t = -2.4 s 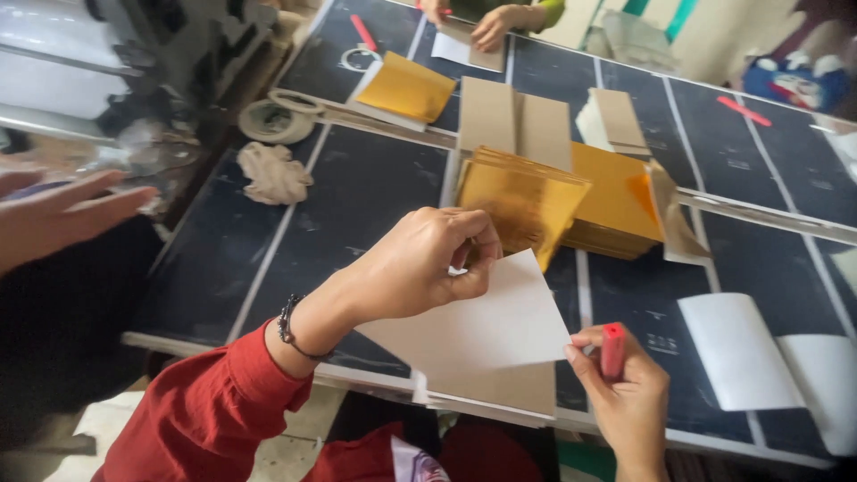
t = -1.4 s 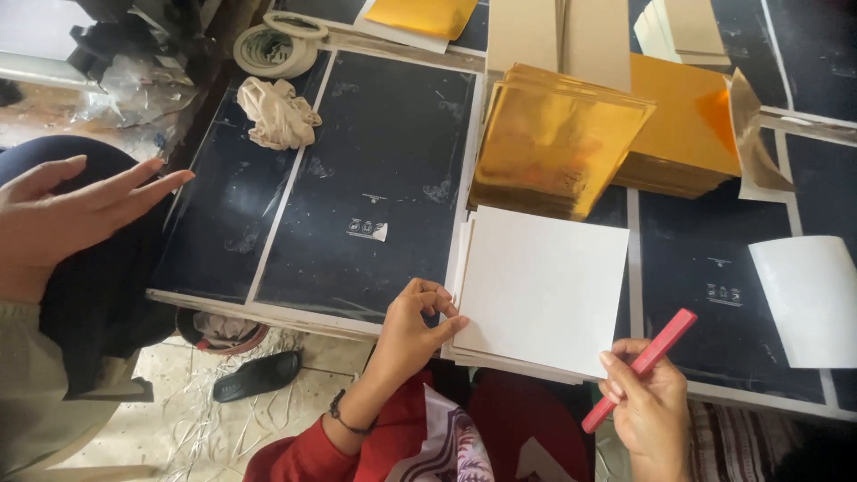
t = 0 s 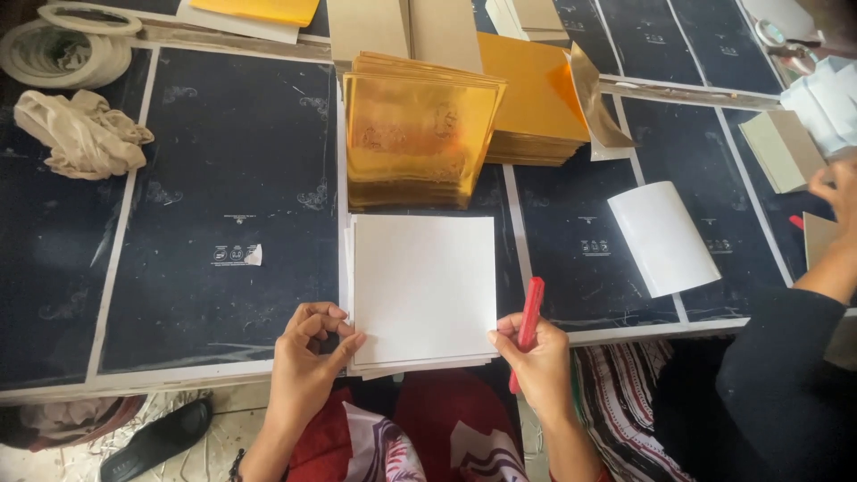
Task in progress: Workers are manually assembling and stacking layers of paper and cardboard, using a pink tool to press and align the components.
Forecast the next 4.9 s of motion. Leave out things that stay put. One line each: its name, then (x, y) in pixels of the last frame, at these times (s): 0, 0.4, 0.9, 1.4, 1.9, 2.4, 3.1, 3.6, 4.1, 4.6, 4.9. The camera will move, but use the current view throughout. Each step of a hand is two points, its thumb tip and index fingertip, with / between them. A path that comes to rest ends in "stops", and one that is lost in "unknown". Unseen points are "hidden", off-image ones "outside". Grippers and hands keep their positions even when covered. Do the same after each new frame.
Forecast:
pink stick tool: (528, 332) (523, 317) (436, 328) (439, 276) (491, 256) (480, 170) (447, 118) (462, 110) (464, 365) (551, 332) (542, 342)
white paper sheet: hidden hidden (106, 303) (106, 303) (106, 303) (106, 303) (106, 303) (106, 295) (125, 315) (258, 380) (410, 344)
gold foil-covered cardboard: (420, 134) (420, 134) (420, 134) (420, 134) (420, 134) (420, 134) (405, 126) (405, 144) (419, 284) (401, 332) (401, 332)
left hand: (359, 336)/(353, 336) (368, 339)/(364, 316) (421, 403)/(438, 358) (424, 382)/(435, 355) (435, 401)/(440, 354) (407, 391)/(418, 352) (141, 403)/(120, 377) (139, 393)/(143, 371) (179, 379)/(158, 372) (290, 280)/(278, 287) (411, 274)/(402, 288)
right hand: (492, 334)/(498, 328) (502, 332)/(517, 318) (424, 324)/(374, 311) (422, 271)/(409, 271) (458, 257)/(459, 242) (475, 181)/(480, 153) (435, 122)/(431, 88) (447, 132)/(453, 106) (468, 354)/(446, 334) (508, 316)/(514, 287) (522, 324)/(529, 318)

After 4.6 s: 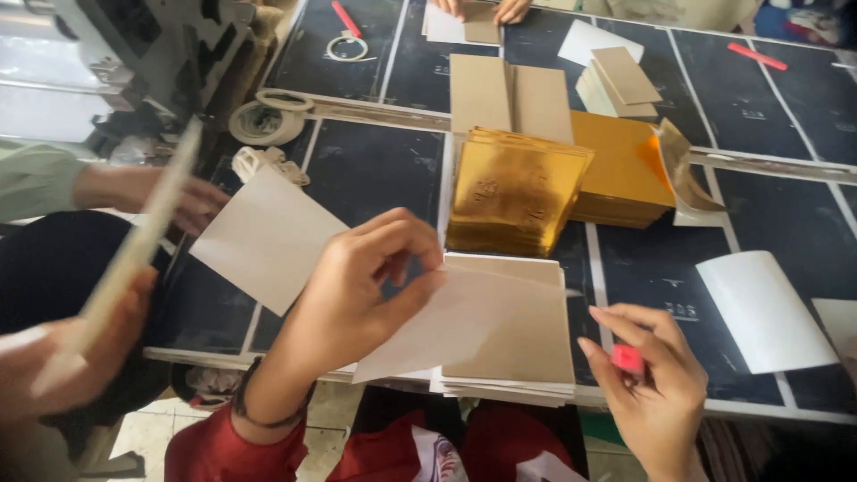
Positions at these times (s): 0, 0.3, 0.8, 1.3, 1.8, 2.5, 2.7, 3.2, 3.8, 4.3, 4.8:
pink stick tool: (628, 360) (619, 369) (658, 378) (644, 362) (608, 359) (597, 351) (596, 345) (586, 346) (579, 337) (472, 334) (546, 273)
white paper sheet: (426, 325) (516, 331) (567, 298) (541, 309) (514, 318) (509, 316) stops
left hand: (436, 276)/(431, 278) (518, 283)/(512, 290) (555, 291)/(555, 252) (454, 338)/(449, 342) (447, 348)/(444, 348) (441, 349)/(441, 351) (441, 348)/(442, 350) (438, 352)/(428, 337) (501, 397)/(506, 386) (497, 396)/(509, 390) (494, 400)/(505, 380)
right hand: (588, 342)/(595, 317) (600, 352)/(607, 346) (636, 358)/(634, 358) (609, 354)/(611, 353) (579, 352)/(582, 349) (566, 349)/(572, 349) (565, 347)/(568, 350) (566, 348)/(579, 346) (554, 333)/(547, 323) (464, 328)/(446, 322) (529, 274)/(508, 261)

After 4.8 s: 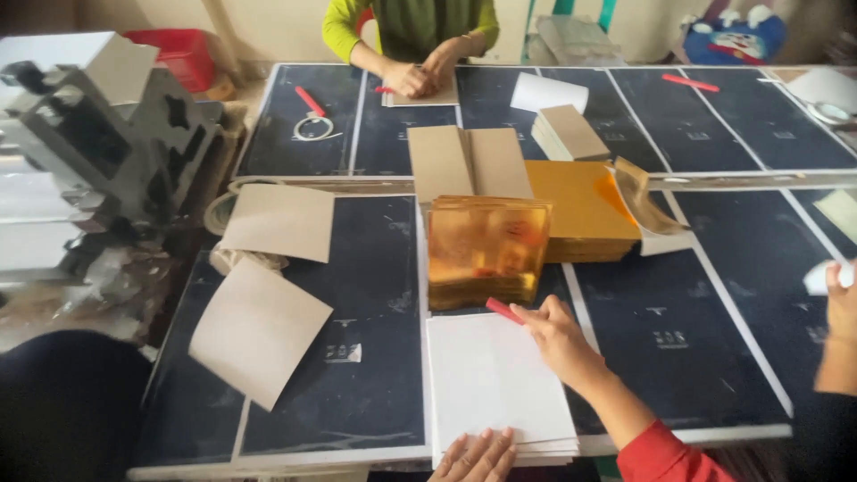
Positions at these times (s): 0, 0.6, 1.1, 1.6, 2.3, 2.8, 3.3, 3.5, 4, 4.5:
pink stick tool: (533, 325) (540, 394) (516, 238) (505, 229) (547, 473) (682, 436) (664, 437) (660, 434) (654, 411) (625, 409)
white paper sheet: (260, 332) (260, 332) (260, 332) (260, 332) (362, 360) (476, 395) (513, 422) (512, 415) (528, 370) (508, 382)
gold foil-covered cardboard: (487, 245) (487, 245) (487, 245) (477, 250) (504, 379) (489, 342) (489, 342) (489, 342) (489, 342) hidden
left hand: (503, 470)/(512, 446) (501, 469)/(507, 451) (475, 445)/(431, 386) (304, 392)/(281, 369) (313, 411)/(314, 417) (403, 392)/(386, 401) (456, 385)/(433, 385) (462, 372)/(442, 373) (461, 418)/(446, 410) (447, 425)/(442, 426)
right hand: (516, 329)/(494, 318) (535, 389)/(500, 369) (493, 253)/(504, 215) (502, 238)/(497, 212) (536, 433)/(529, 425) (619, 410)/(622, 381) (618, 441)/(617, 437) (614, 438)/(623, 440) (609, 417)/(611, 413) (587, 418)/(588, 413)

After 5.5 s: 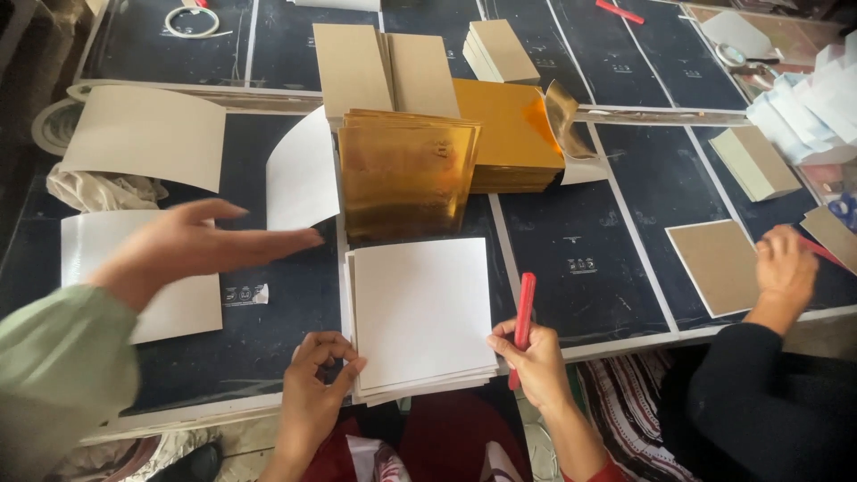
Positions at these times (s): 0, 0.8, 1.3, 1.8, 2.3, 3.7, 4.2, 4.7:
pink stick tool: (521, 329) (508, 303) (404, 279) (453, 274) (427, 335) (785, 314) (420, 143) (439, 168)
gold foil-covered cardboard: (407, 169) (407, 169) (407, 169) (407, 169) (407, 169) (407, 169) (400, 164) (404, 188)
left hand: (362, 360)/(359, 363) (399, 391)/(415, 368) (430, 423)/(441, 378) (425, 416)/(439, 377) (423, 430)/(440, 378) (289, 338)/(297, 358) (295, 337)/(292, 357) (299, 338)/(297, 354)
right hand: (487, 340)/(493, 339) (512, 317)/(513, 296) (393, 287)/(393, 290) (451, 277)/(419, 269) (438, 329)/(401, 310) (741, 203)/(760, 198) (422, 151)/(414, 124) (443, 180)/(440, 165)

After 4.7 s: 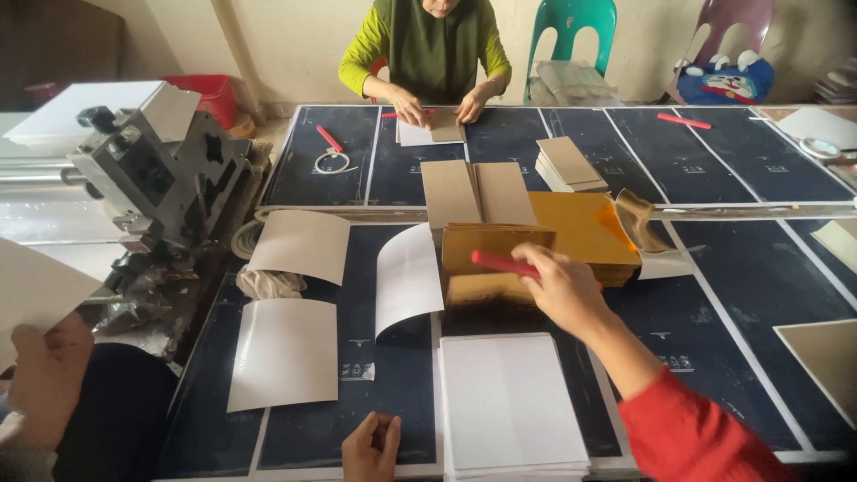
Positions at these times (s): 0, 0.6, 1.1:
pink stick tool: (522, 270) (569, 475) (635, 420)
white paper sheet: (407, 277) (410, 269) (430, 348)
gold foil-covered cardboard: (493, 288) (510, 394) (514, 403)
left hand: (397, 419)/(393, 435) (403, 310)/(389, 297) (407, 315)/(406, 311)
right hand: (525, 281)/(523, 268) (522, 472)/(525, 456) (587, 400)/(582, 382)

